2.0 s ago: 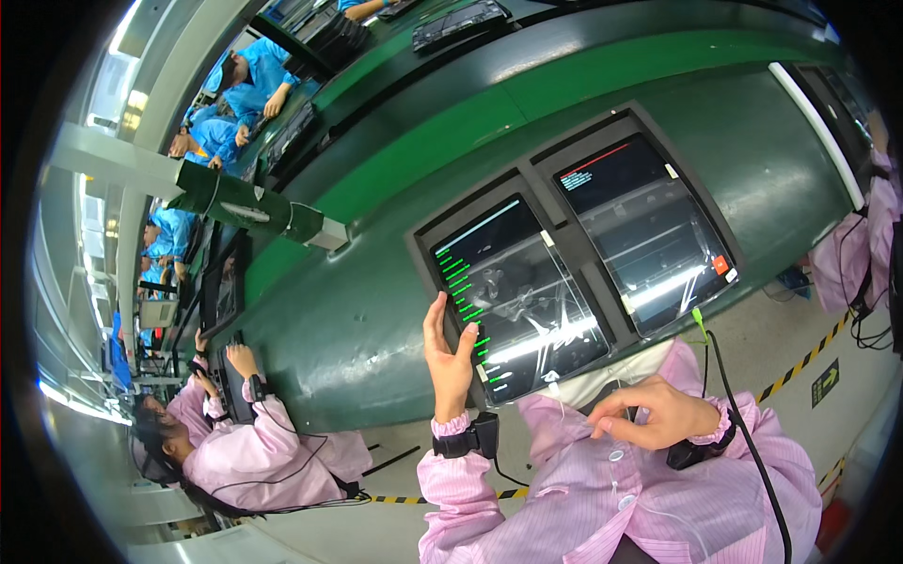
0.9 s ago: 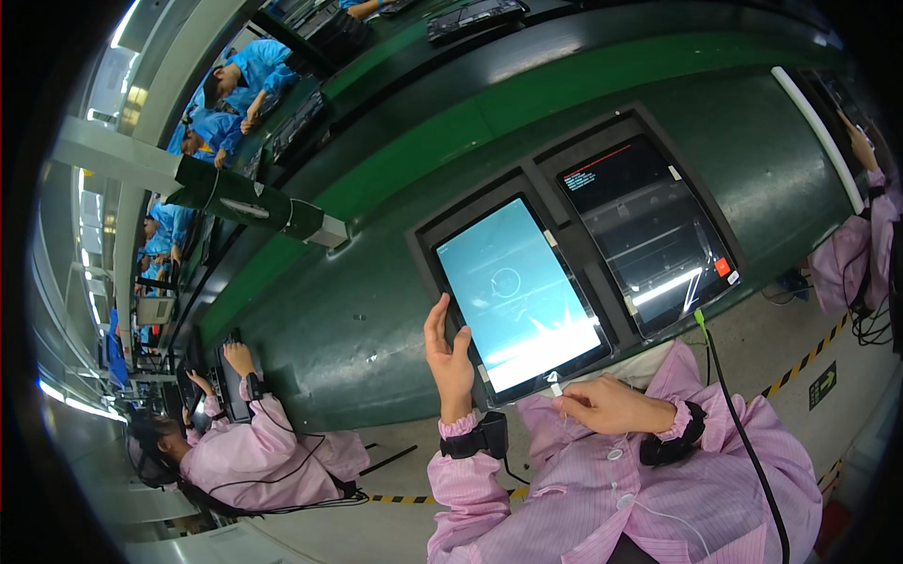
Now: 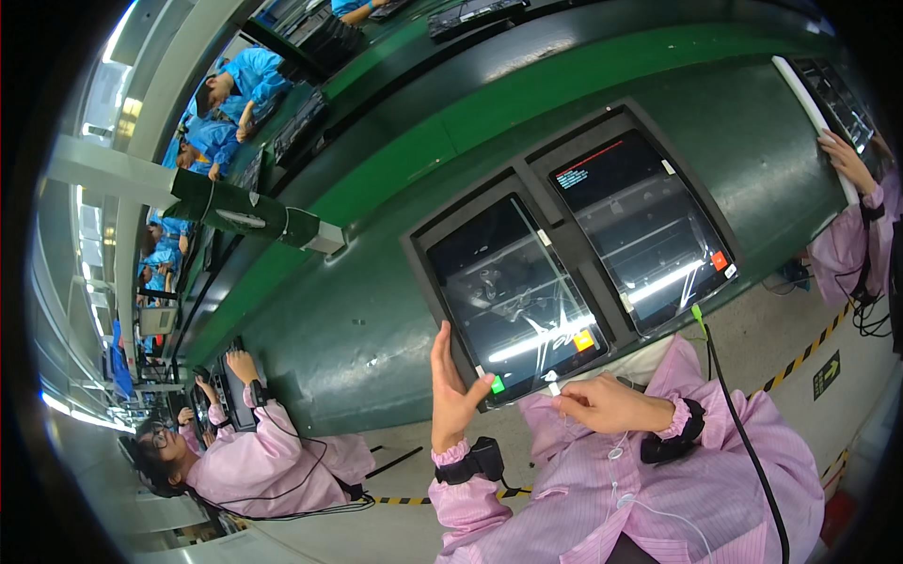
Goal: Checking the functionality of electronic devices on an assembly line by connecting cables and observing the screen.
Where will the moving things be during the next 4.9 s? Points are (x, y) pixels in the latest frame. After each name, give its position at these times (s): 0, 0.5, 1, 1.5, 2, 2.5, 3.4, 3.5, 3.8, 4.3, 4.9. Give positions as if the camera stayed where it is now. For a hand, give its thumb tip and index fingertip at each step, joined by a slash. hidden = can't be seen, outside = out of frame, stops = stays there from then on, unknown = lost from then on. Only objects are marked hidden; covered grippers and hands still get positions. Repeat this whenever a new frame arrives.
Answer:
black foam tray with two tablets: (569, 251) (569, 251) (569, 251) (569, 251) (520, 284) (279, 356) stops
black foam tray with two tablets: (838, 104) (838, 104) (838, 104) (838, 104) (838, 104) (838, 104) (742, 113) (737, 116) (668, 183) (606, 234) (600, 241)
white earphone cable: (567, 406) (573, 460) (712, 353) (724, 361) (701, 297) (552, 347) (746, 353) (744, 356) (723, 350) (706, 346) (617, 389)
short green cable: (704, 340) (704, 340) (693, 321) (755, 286) (690, 278) (540, 331) (751, 326) (750, 325) (741, 299) (706, 319) (601, 367)
left hand: (493, 374)/(447, 326) (531, 402)/(453, 344) (661, 342)/(650, 272) (610, 316)/(554, 279) (395, 404)/(399, 400) (346, 379)/(333, 382) (664, 168)/(631, 136) (654, 174)/(622, 142) (554, 279)/(528, 252) (546, 374)/(485, 320) (551, 381)/(486, 318)
right hand: (561, 404)/(573, 408) (565, 461)/(577, 465) (696, 334)/(716, 348) (761, 276)/(760, 298) (689, 291)/(709, 312) (546, 350)/(567, 356) (773, 303)/(770, 320) (771, 302)/(768, 319) (752, 283)/(748, 298) (709, 322)/(718, 340) (598, 386)/(621, 389)

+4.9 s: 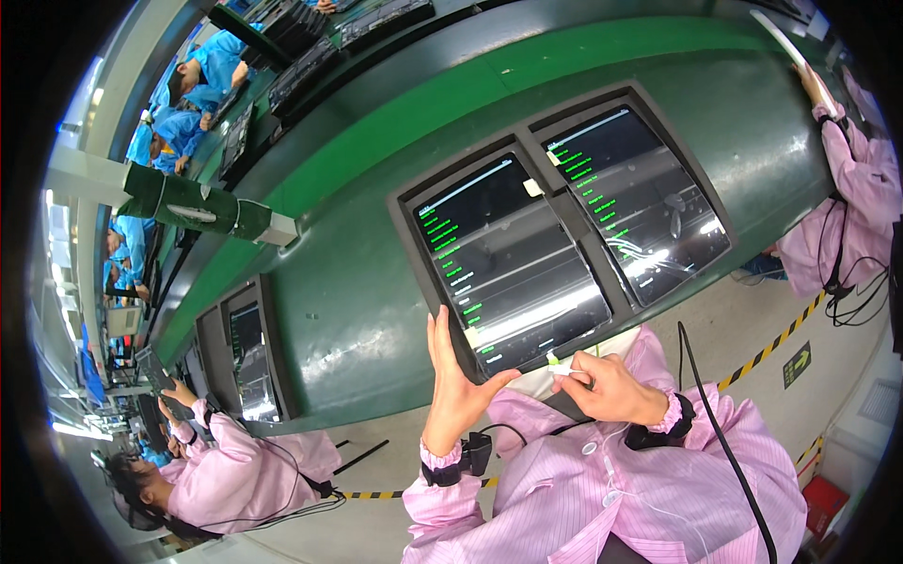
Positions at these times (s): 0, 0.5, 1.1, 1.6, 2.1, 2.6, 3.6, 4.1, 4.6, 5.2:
white earphone cable: (581, 384) (573, 377) (566, 368) (564, 370) (618, 352) (686, 325) (683, 321) (692, 329) (689, 389) (683, 386)
short green cable: (564, 361) (554, 357) (555, 352) (552, 354) (568, 381) stops
left hand: (512, 375)/(442, 310) (446, 251)/(411, 218) (467, 208)/(436, 184) (484, 262)/(440, 183) (475, 242)/(444, 185) (528, 158)/(494, 123) (603, 173)/(559, 123) (597, 219)/(568, 128) (552, 115)/(535, 108) (631, 325)/(640, 292)
right hand: (562, 380)/(586, 384) (560, 373)/(572, 378) (556, 368)/(578, 379) (553, 370)/(572, 377) (609, 342)/(608, 345) (685, 302)/(677, 317) (678, 294)/(669, 312) (706, 330)/(701, 320) (684, 430)/(668, 428) (690, 419)/(673, 410)

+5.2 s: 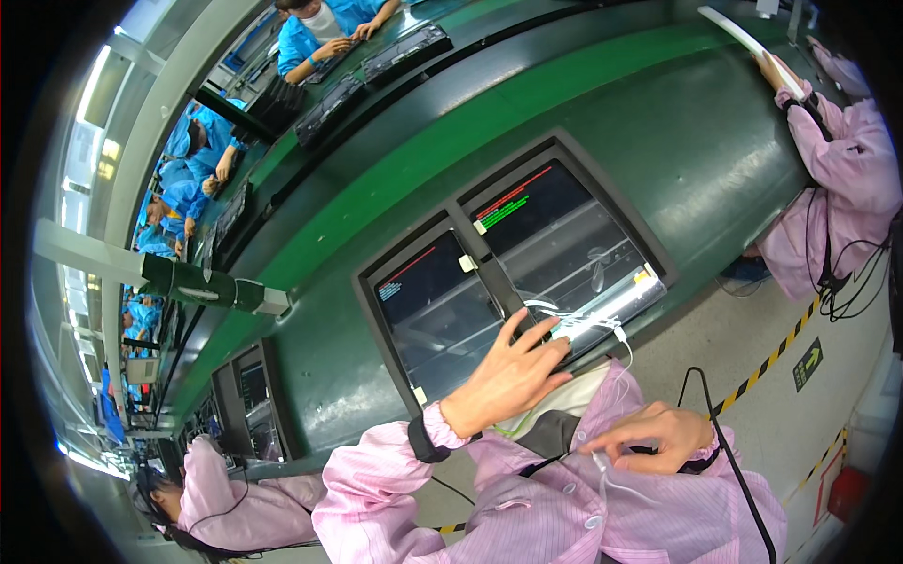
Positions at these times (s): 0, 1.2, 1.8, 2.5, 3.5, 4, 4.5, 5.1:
white earphone cable: (610, 430) (538, 420) (509, 417) (510, 427) (516, 422) (515, 419) (516, 433) (521, 470)
short green cable: (514, 427) (514, 427) (496, 409) (498, 412) (517, 408) (516, 404) (535, 425) (527, 435)
left hand: (561, 374)/(565, 344) (454, 400)/(397, 361) (485, 423)/(414, 378) (484, 420)/(417, 379) (404, 297)/(376, 272) (410, 286)/(391, 262) (413, 328)/(378, 288) (426, 369)/(386, 326)
right hand: (621, 461)/(595, 453) (523, 418)/(521, 416) (497, 418)/(500, 424) (499, 427)/(508, 433) (507, 421)/(503, 422) (505, 416)/(500, 426) (532, 469)/(522, 461) (531, 491)/(504, 483)

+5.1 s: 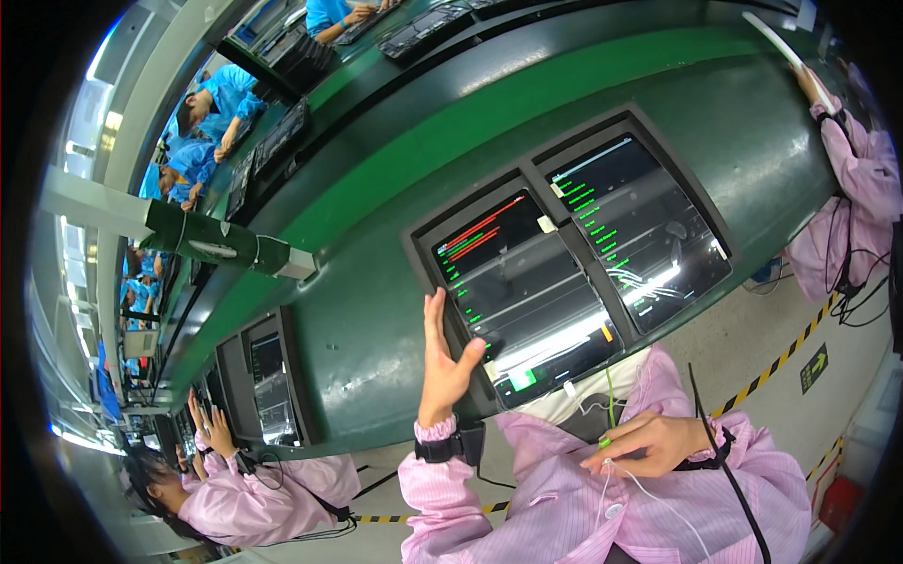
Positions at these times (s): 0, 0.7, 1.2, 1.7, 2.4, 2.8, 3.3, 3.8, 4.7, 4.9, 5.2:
white earphone cable: (600, 451) (592, 445) (587, 412) (581, 402) stops
short green cable: (611, 412) (606, 399) (611, 375) (591, 378) (586, 381) stops
left hand: (487, 342)/(438, 293) (511, 380)/(453, 319) (482, 326)/(447, 294) (475, 327)/(443, 294) (474, 327)/(447, 295) (473, 332)/(444, 295) (506, 354)/(448, 305) (483, 336)/(449, 306) (529, 403)/(461, 334) (525, 396)/(457, 336) (537, 400)/(464, 342)
right hand: (609, 473)/(584, 466) (610, 453)/(586, 444) (600, 402)/(597, 393) (573, 403)/(583, 405) (574, 403)/(585, 404) (574, 403)/(586, 405) (573, 404)/(585, 406) (573, 403)/(585, 405) (573, 402)/(579, 401) stops

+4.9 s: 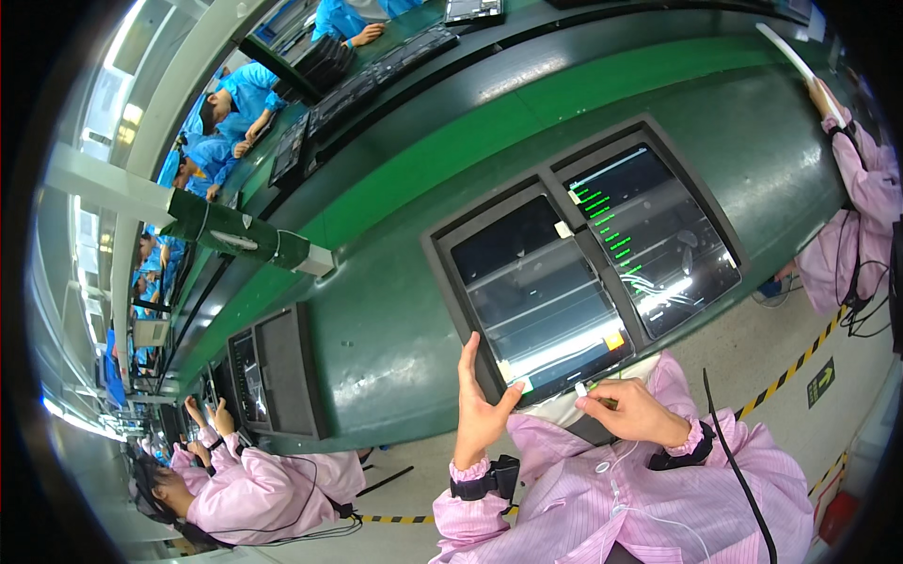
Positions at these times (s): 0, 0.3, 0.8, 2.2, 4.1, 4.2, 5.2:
black foam tray with two tablets: (583, 261) (583, 261) (583, 261) (394, 344) hidden hidden (382, 336)
white earphone cable: (590, 405) (590, 404) (595, 435) (553, 373) (678, 276) (681, 275) (673, 300)
short green cable: (594, 385) (596, 385) (624, 389) hidden hidden hidden hidden
left hand: (537, 397)/(473, 337) (549, 402)/(480, 342) (543, 394)/(482, 345) (347, 435)/(349, 437) (650, 242)/(648, 239) (652, 243)/(650, 239) (659, 240)/(655, 234)
right hand: (583, 405)/(589, 404) (584, 404)/(587, 404) (598, 440)/(596, 441) (540, 355)/(543, 359) (682, 272)/(682, 280) (686, 273)/(685, 282) (692, 271)/(692, 279)

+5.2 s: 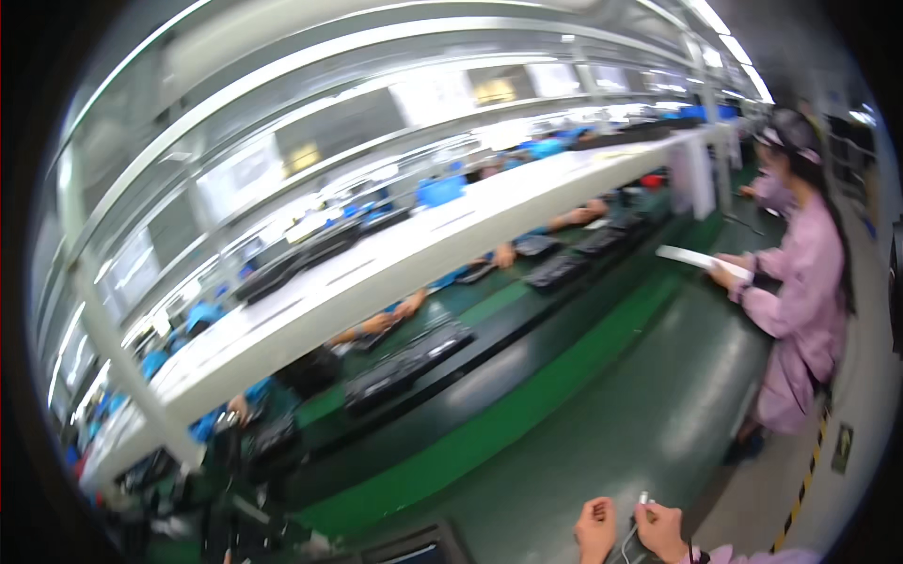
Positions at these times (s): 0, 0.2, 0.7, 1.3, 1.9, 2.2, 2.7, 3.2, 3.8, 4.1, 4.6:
white earphone cable: (629, 536) (646, 515) (636, 524) (647, 512) (638, 532) (624, 543) (622, 546) (619, 551) (620, 559) stops
left hand: (605, 501)/(601, 497) (619, 495)/(616, 493) (614, 490)/(611, 488) (620, 489)/(617, 489) (625, 500)/(621, 496) (617, 516)/(614, 513) (618, 525)/(615, 523) stops
right hand: (638, 510)/(641, 514) (649, 501)/(650, 501) (643, 495)/(645, 496) (645, 495)/(650, 499) (647, 498)/(651, 505) (634, 513)/(638, 519) (626, 522)/(631, 527) (627, 519)/(633, 529) (626, 521)/(634, 535) stops

